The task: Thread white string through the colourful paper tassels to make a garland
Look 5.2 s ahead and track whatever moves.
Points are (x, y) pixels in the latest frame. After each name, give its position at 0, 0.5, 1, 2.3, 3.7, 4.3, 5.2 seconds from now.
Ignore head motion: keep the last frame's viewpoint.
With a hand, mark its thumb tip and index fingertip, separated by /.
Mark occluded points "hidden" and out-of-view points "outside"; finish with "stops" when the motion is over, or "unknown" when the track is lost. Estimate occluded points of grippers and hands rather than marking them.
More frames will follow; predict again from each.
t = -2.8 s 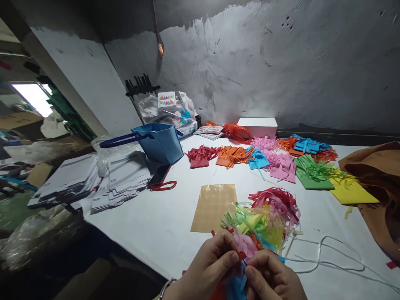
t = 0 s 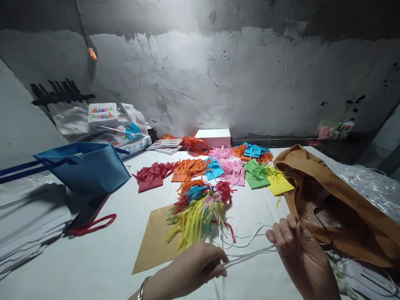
bunch of colourful paper tassels: (200, 211) (200, 211) (200, 211) (200, 211) (220, 238) (225, 250) (230, 262)
white string: (249, 248) (251, 242) (261, 245) (243, 247) (188, 221) (178, 239) (259, 237)
left hand: (229, 268)/(229, 270) (170, 224)/(171, 225) (191, 247)/(196, 244) (144, 250)/(145, 246) (174, 203)/(182, 210) (171, 213)/(179, 220) (241, 253)/(238, 222)
right hand: (296, 222)/(295, 230) (338, 238)/(337, 241) (348, 245)/(354, 267) (263, 209)/(261, 210) (267, 221)/(265, 228) (275, 225)/(271, 232) (255, 235)/(251, 246)

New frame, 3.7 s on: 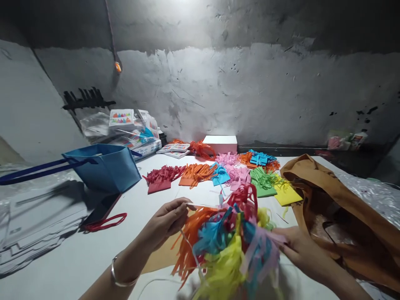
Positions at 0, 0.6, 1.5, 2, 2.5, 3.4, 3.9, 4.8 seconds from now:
bunch of colourful paper tassels: (228, 243) (232, 256) (238, 270) (230, 262) (233, 265) (229, 288) (232, 263) (236, 278)
white string: (197, 225) (186, 242) (266, 246) (276, 266) (277, 254) (277, 254) (289, 270) (191, 247)
left hand: (187, 206)/(193, 213) (182, 215)/(189, 223) (248, 262)/(245, 230) (223, 249)/(232, 239) (232, 261)/(238, 258) (226, 263)/(221, 270) (203, 245)/(213, 226) (179, 224)/(176, 235)
right hand: (274, 230)/(272, 238) (283, 235)/(279, 242) (263, 243)/(259, 254) (290, 264)/(286, 275) (256, 285)/(256, 261) (256, 274)/(252, 278) (286, 260)/(279, 259) (294, 257)/(292, 262)

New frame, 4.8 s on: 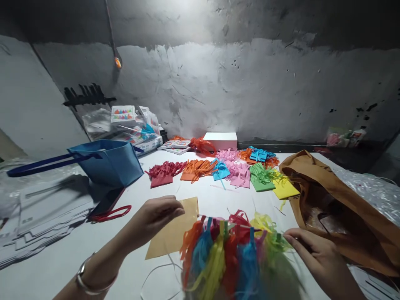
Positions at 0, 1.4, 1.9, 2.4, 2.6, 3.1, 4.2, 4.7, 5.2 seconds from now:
bunch of colourful paper tassels: (234, 257) (254, 246) (262, 277) outside outside outside outside outside outside
white string: (194, 229) (263, 288) (279, 294) outside outside outside hidden hidden outside
left hand: (183, 210)/(180, 220) (255, 283)/(249, 279) (276, 282)/(280, 275) (288, 282)/(282, 278) (278, 285)/(273, 290) outside outside (162, 278)/(169, 279) outside
right hand: (288, 240)/(286, 245) (270, 291)/outside (277, 270)/(282, 290) (313, 285)/outside outside unknown

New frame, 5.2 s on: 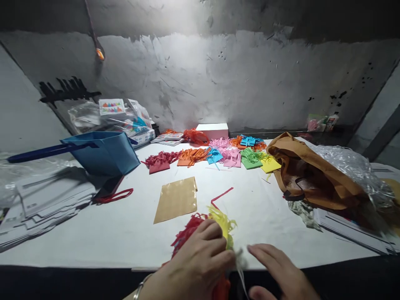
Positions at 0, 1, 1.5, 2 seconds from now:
bunch of colourful paper tassels: (206, 242) (212, 254) (210, 260) (229, 276)
left hand: (229, 255)/(227, 272) (227, 293)/(214, 231) outside/(227, 226) outside/(232, 247)

